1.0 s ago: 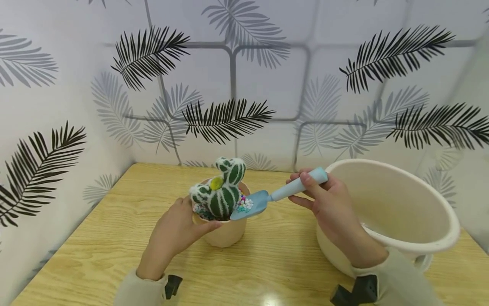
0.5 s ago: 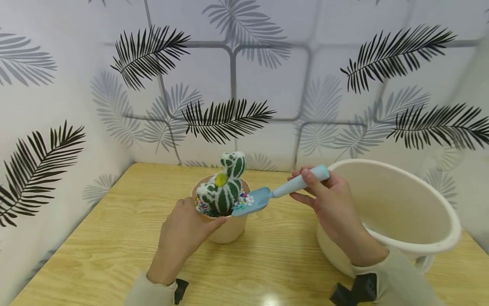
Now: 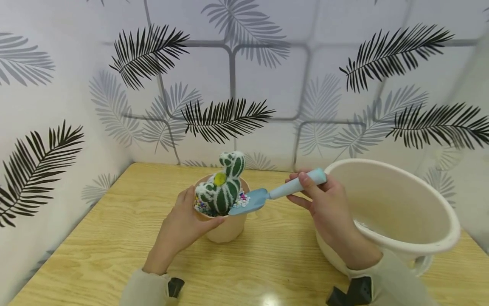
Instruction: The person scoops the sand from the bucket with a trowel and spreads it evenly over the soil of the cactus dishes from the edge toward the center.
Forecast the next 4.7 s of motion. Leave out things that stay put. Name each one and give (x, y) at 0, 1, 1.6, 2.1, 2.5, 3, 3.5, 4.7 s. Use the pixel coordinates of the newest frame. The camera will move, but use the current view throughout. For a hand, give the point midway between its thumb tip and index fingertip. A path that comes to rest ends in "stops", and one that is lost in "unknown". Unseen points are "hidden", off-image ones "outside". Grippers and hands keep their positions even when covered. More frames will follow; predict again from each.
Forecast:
light blue trowel: (275, 194) (279, 191) (286, 187) (286, 186) (296, 182) (332, 175) (389, 171) (387, 202)
left hand: (216, 196) (215, 197) (215, 196) (212, 198) (208, 205) (230, 220) (272, 207) (324, 184)
right hand: (296, 171) (298, 169) (303, 167) (305, 166) (316, 161) (357, 156) (423, 155) (375, 182)

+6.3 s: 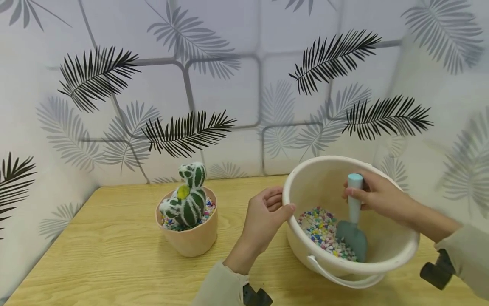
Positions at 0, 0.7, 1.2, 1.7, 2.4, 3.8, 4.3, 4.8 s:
light blue trowel: (354, 218) (335, 211) (333, 190) (339, 181) (346, 173) (328, 174) (317, 173) (304, 174)
cream plastic bucket: (349, 219) (348, 220) (341, 215) (335, 213) stops
left hand: (289, 194) (288, 193) (285, 187) (284, 184) (279, 183) (237, 196) (215, 207) (195, 216)
right hand: (336, 186) (339, 175) (344, 161) (358, 156) (372, 153) (360, 158) (346, 159) (333, 158)

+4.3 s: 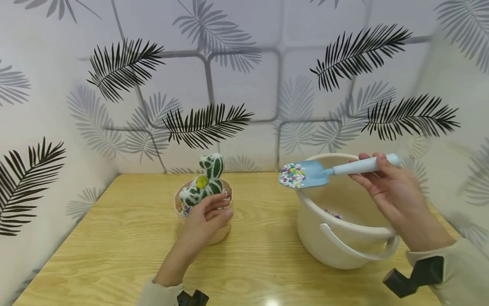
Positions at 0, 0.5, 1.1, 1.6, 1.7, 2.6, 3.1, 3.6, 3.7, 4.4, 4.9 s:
light blue trowel: (336, 171) (322, 171) (303, 173) (285, 176) (282, 177) (267, 181) (260, 186) (260, 187) stops
left hand: (232, 199) (213, 207) (185, 208) (176, 191) (177, 190) (189, 196) (188, 197) (189, 198) (189, 198) (194, 200) (193, 204)
right hand: (368, 158) (355, 157) (334, 156) (315, 157) (312, 158) (294, 161) (282, 165) (282, 165) (281, 166) (279, 167) (277, 166)

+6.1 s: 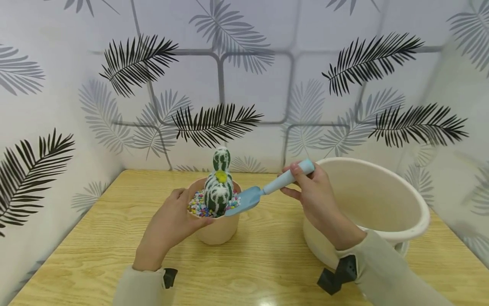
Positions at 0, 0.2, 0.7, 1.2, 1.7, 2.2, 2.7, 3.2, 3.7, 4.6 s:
light blue trowel: (267, 190) (267, 188) (266, 189) (267, 187) (269, 188) (278, 184) (302, 181) (333, 175) (373, 170) (369, 199)
right hand: (288, 166) (289, 166) (287, 167) (288, 165) (290, 165) (297, 160) (325, 157) (363, 156) (404, 154) (364, 177)

